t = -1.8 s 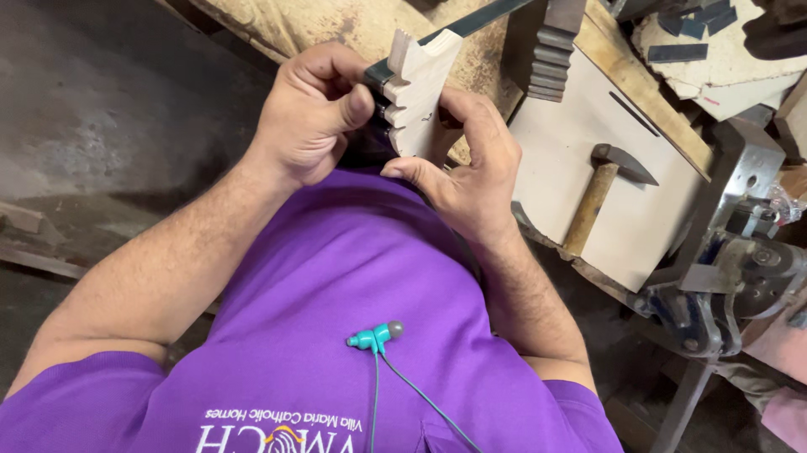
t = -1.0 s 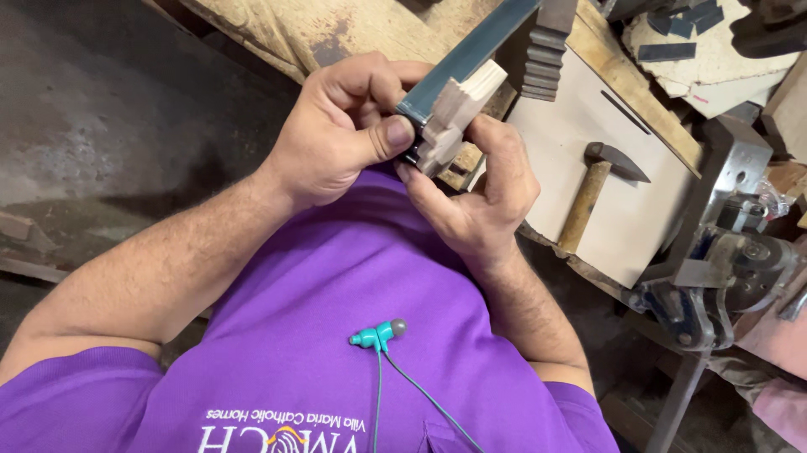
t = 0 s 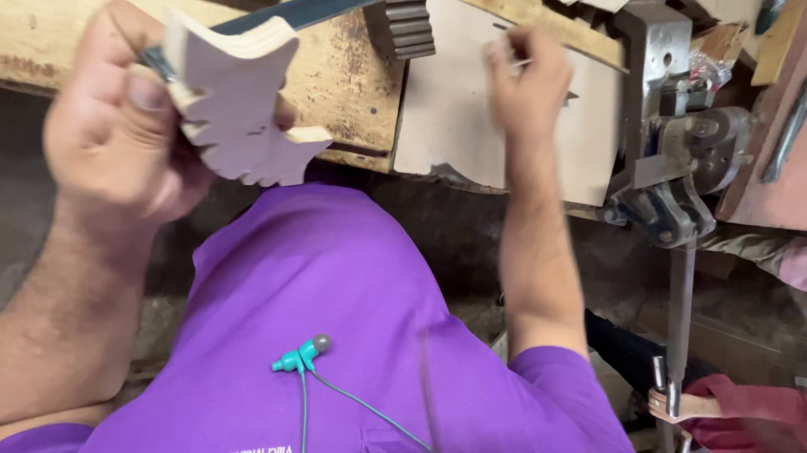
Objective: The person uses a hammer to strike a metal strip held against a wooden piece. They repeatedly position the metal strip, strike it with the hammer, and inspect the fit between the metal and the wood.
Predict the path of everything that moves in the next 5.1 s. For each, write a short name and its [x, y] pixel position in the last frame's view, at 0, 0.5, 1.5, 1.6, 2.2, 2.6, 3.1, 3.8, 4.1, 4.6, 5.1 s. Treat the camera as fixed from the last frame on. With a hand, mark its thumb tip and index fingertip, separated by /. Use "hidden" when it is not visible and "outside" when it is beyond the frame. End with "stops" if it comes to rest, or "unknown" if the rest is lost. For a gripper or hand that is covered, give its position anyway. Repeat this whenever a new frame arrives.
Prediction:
blue metal strip: [277, 18] [301, 100] [386, 195] [388, 196] [389, 199] [394, 178] [451, 90] [407, 13] [353, 18] [335, 12] [343, 19]
notched curved wooden piece: [240, 107] [204, 172] [325, 281] [330, 283] [329, 279] [331, 250] [403, 199] [435, 116] [440, 106] [391, 87] [391, 87]
thin dark metal scriber: [507, 29] [481, 63] [370, 204] [371, 205] [352, 207] [443, 210] [491, 253] [516, 121] [472, 63] [424, 37] [424, 37]
left hand: [146, 81]/[191, 70] [159, 149]/[209, 115] [336, 288]/[321, 248] [338, 291]/[316, 252] [339, 290]/[320, 249] [337, 242]/[351, 206] [378, 179]/[397, 125] [364, 153]/[359, 131] [349, 110]/[333, 100] [335, 63]/[324, 60] [330, 81]/[319, 74]
right hand: [491, 48]/[504, 41] [532, 15]/[542, 10] [412, 241]/[396, 232] [418, 239]/[398, 232] [416, 243]/[398, 235] [456, 220]/[484, 173] [367, 241]/[515, 144] [396, 179]/[472, 82] [421, 112]/[467, 74] [433, 94]/[454, 67] [387, 7]/[374, 2]

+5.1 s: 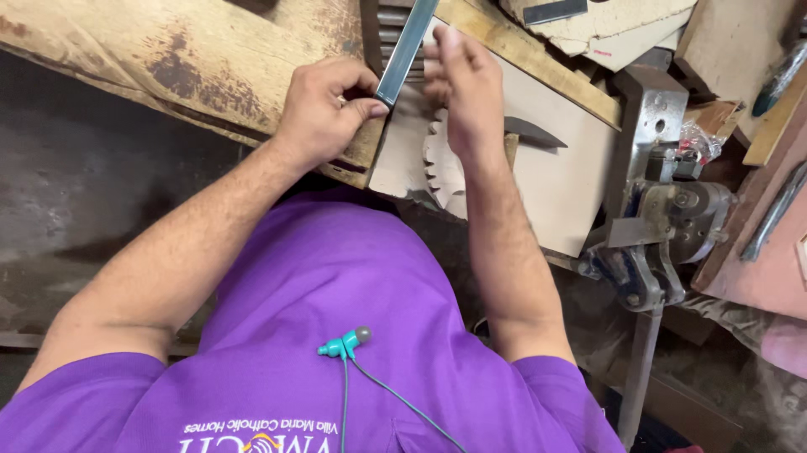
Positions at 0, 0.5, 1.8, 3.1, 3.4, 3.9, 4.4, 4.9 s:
blue metal strip: [409, 47] [269, 45] [343, 101] [348, 121] stops
hammer with wooden handle: [512, 146] [512, 146] [525, 117] [406, 211] [387, 206] [374, 196] [388, 211] [362, 189]
grooved steel block: [393, 40] [439, 14] [353, 102] stops
left hand: [382, 102]/[373, 94] [275, 121]/[255, 118] [343, 132]/[313, 110] [339, 145]/[314, 107] [339, 146]/[308, 113] [343, 148]/[313, 117] stops
right hand: [452, 41]/[438, 31] [411, 21]/[446, 0] [509, 136]/[532, 136] [362, 278]/[421, 250] [343, 274]/[400, 245] [338, 275]/[390, 238] [338, 274]/[393, 237] [331, 272]/[384, 244]

